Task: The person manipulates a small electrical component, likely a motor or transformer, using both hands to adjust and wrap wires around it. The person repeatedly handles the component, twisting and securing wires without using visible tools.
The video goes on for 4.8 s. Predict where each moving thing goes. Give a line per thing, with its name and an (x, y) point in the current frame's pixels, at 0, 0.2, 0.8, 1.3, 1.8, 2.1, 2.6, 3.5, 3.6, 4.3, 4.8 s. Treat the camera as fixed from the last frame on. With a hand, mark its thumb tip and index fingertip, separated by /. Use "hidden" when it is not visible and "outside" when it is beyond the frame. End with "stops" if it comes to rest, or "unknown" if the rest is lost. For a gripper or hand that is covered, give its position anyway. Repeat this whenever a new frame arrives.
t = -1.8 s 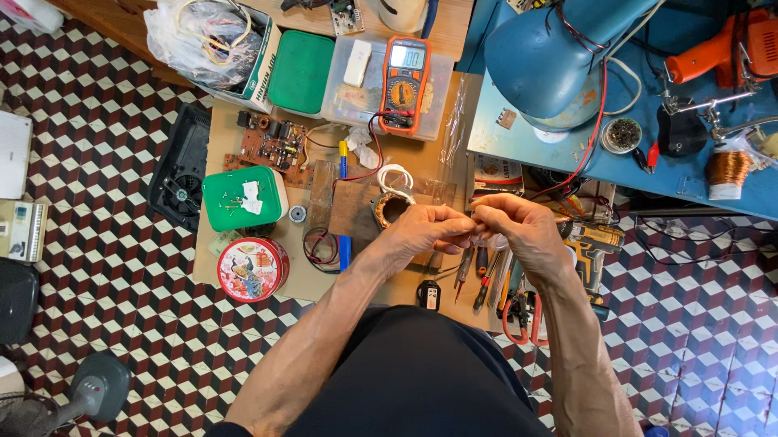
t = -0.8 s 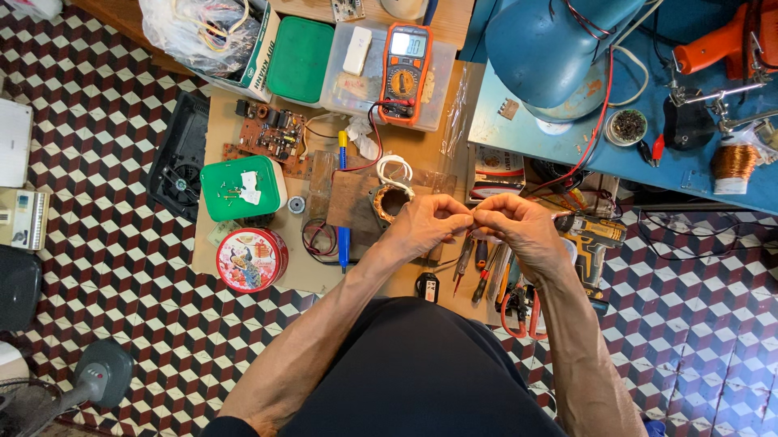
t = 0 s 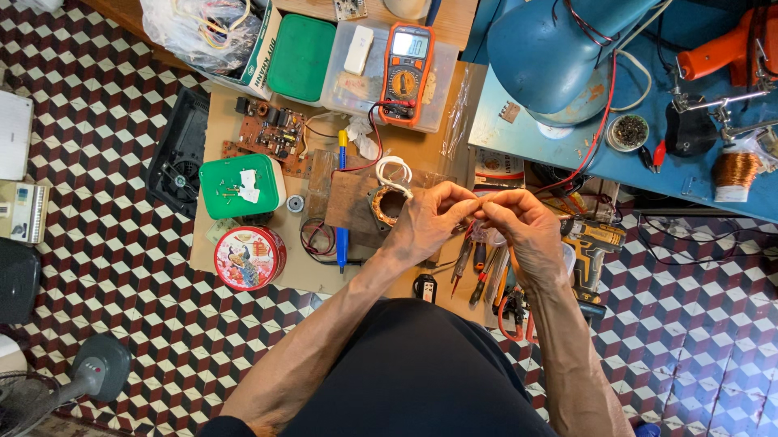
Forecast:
small motor stator with copper windings and white leads: (390, 203) (390, 203) (390, 203) (390, 203) (390, 203) (390, 203) (398, 199) (416, 208) (420, 208) (411, 211) (411, 211)
white lacing string with wire needle: (477, 211) (477, 210) (478, 203) (481, 197) (443, 203) (434, 209) (435, 211) (441, 214) (441, 214) (444, 209) (438, 190)
left hand: (472, 202)/(474, 202) (469, 201)/(470, 198) (474, 203)/(472, 189) (474, 210)/(478, 188) (396, 192)/(395, 181) (397, 220)/(394, 211) (412, 211)/(410, 198) (412, 196)/(411, 190) (416, 194)/(419, 185) (416, 199)/(409, 195) (423, 189)/(421, 186)
right hand: (493, 207)/(492, 199) (492, 206)/(491, 199) (494, 201)/(490, 199) (490, 195)/(487, 195) (493, 195)/(490, 193) (466, 207)/(464, 208) (465, 217)/(460, 218) (475, 218)/(468, 216) (474, 217)/(470, 216) (484, 216)/(479, 215) (466, 191)/(463, 192)

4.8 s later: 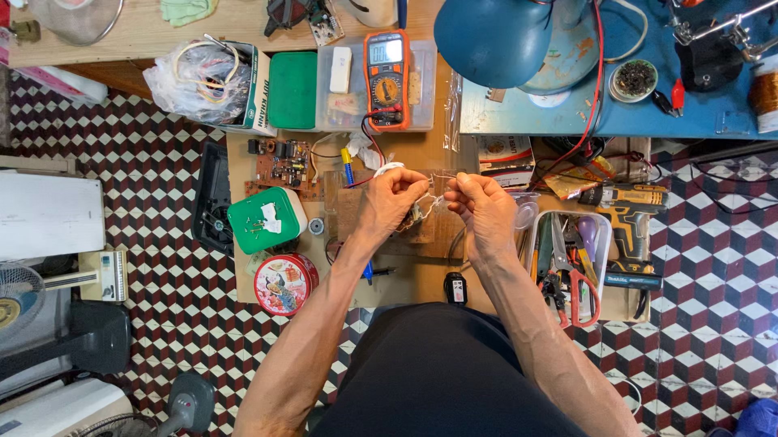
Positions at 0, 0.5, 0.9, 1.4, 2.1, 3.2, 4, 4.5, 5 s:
white lacing string with wire needle: (438, 182) (429, 182) (427, 181) (427, 179) (438, 174) (453, 174) (445, 191) (481, 169) (478, 180)
left hand: (424, 185)/(422, 181) (415, 182)/(416, 180) (416, 181)/(418, 180) (419, 180)/(418, 178) (445, 151)/(444, 150) (442, 183)/(439, 185) (407, 222)/(404, 213) (417, 230)/(404, 209) (417, 233)/(402, 209)
right hand: (465, 177)/(463, 179) (450, 174)/(449, 179) (447, 174)/(445, 178) (439, 175)/(435, 175) (437, 165)/(434, 159) (501, 149)/(499, 150) (490, 159)/(477, 164) (605, 116)/(585, 119) (584, 134)/(569, 133)

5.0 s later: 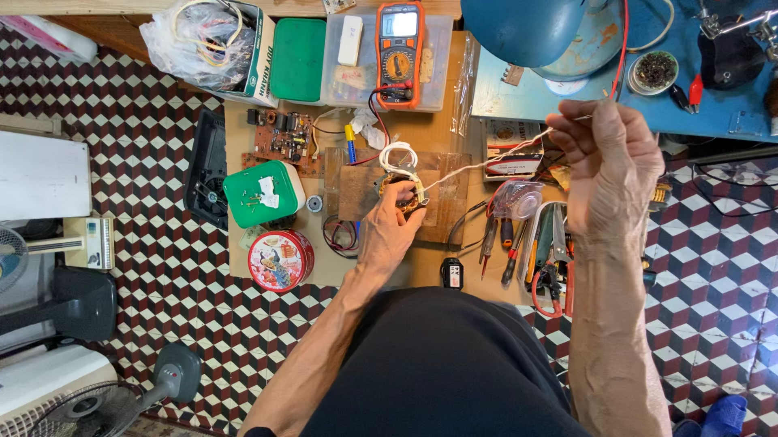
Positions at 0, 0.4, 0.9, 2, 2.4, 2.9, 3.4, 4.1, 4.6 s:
small motor stator with copper windings and white leads: (404, 191) (406, 182) (409, 182) (406, 179) (404, 197) (403, 206) (415, 189) (442, 211) (472, 229)
white lacing string with wire needle: (494, 158) (526, 151) (489, 275) (448, 214) (423, 169) (436, 161) (454, 165) (356, 144) (427, 172)
left hand: (423, 212)/(409, 186) (431, 224)/(427, 216) (432, 199)/(416, 179) (407, 201)/(405, 196) (405, 225)/(399, 210) (392, 233)/(397, 204) (350, 214)/(343, 201) (383, 208)/(378, 198) (364, 226)/(361, 226)
right hand: (611, 113)/(594, 113) (705, 106)/(672, 129) (522, 384)/(510, 376) (522, 254)/(530, 189) (516, 157)/(544, 97) (498, 134)/(512, 100) (474, 160)/(479, 150) (383, 137)/(388, 132) (437, 154)/(442, 160)

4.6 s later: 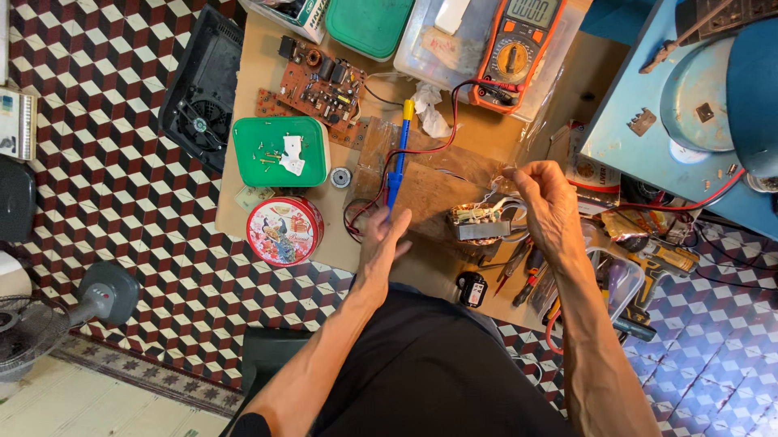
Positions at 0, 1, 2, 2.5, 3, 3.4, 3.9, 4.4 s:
small motor stator with copper windings and white leads: (481, 225) (481, 225) (500, 240) (503, 242) stops
white lacing string with wire needle: (498, 187) (554, 211) (567, 192) (559, 185) (556, 188) (555, 190) (551, 191) (555, 185)
small brown wooden board: (444, 200) (512, 184) (505, 169) stops
left hand: (402, 221)/(390, 212) (495, 187)/(473, 177) (518, 205)/(517, 193) (516, 213)/(514, 195) (516, 212)/(509, 191) stops
right hand: (520, 173)/(519, 178) (572, 217)/(567, 220) (556, 221)/(564, 211) (550, 212)/(556, 202) (551, 214)/(557, 207) (549, 220)/(552, 213) (544, 219)/(545, 211) (546, 214)/(550, 204)

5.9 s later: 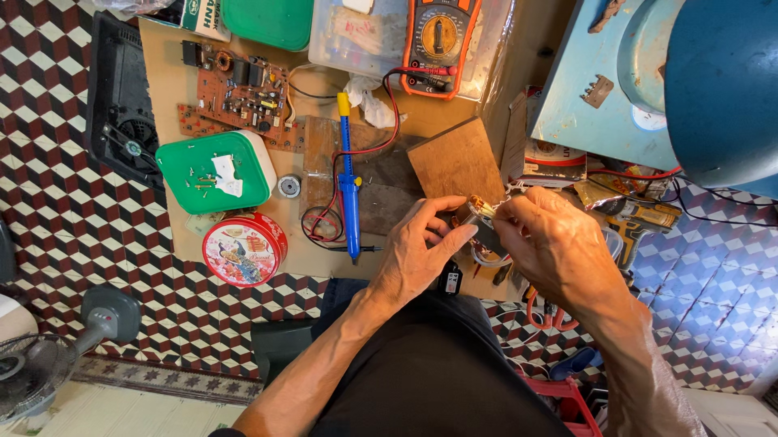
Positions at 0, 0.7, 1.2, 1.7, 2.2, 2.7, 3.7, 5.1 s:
white lacing string with wire needle: (511, 192) (510, 199) (514, 200) (506, 198) (505, 196) (490, 203) (497, 190) (475, 184)
left hand: (470, 233)/(460, 202) (467, 231)/(458, 201) (468, 231)/(458, 201) (465, 230)/(456, 201) (467, 231)/(459, 200) (473, 224)/(467, 204) (463, 174)/(455, 169) (471, 206)/(472, 196)
right hand: (501, 229)/(504, 221) (510, 233)/(516, 225) (505, 234)/(505, 223) (498, 230)/(496, 219) (504, 222)/(496, 215) (497, 211)/(492, 204) (525, 186)/(517, 172) (469, 151)/(450, 136)

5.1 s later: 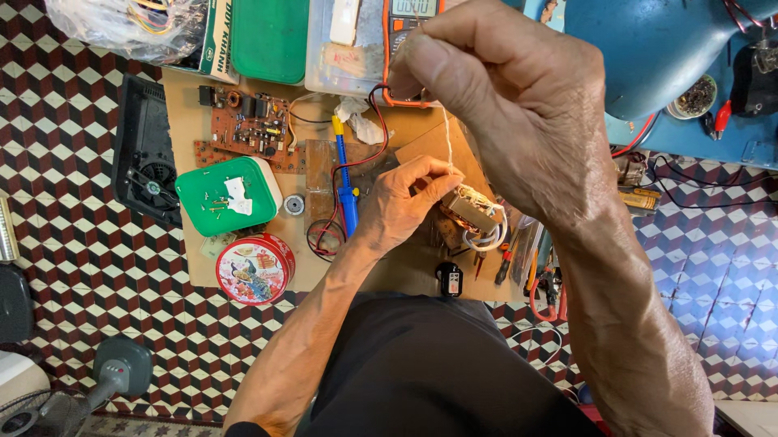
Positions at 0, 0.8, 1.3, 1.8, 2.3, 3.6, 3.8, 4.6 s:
white lacing string with wire needle: (449, 143) (423, 143) (397, 216) (433, 211) (447, 216) (468, 233) (476, 231) (474, 231)
left hand: (455, 184)/(455, 176) (428, 147)/(436, 143) (363, 208)/(374, 212) (354, 233)/(351, 224) (447, 227)/(461, 190) (471, 245)/(456, 217) (477, 244)/(461, 213) (473, 240)/(454, 209)
right hand: (424, 66)/(414, 71) (424, 88)/(423, 50) (465, 225)/(452, 234) (431, 215)/(418, 219) (439, 228)/(425, 235) (482, 245)/(481, 246) (490, 241)/(490, 237) (486, 241)/(486, 239)

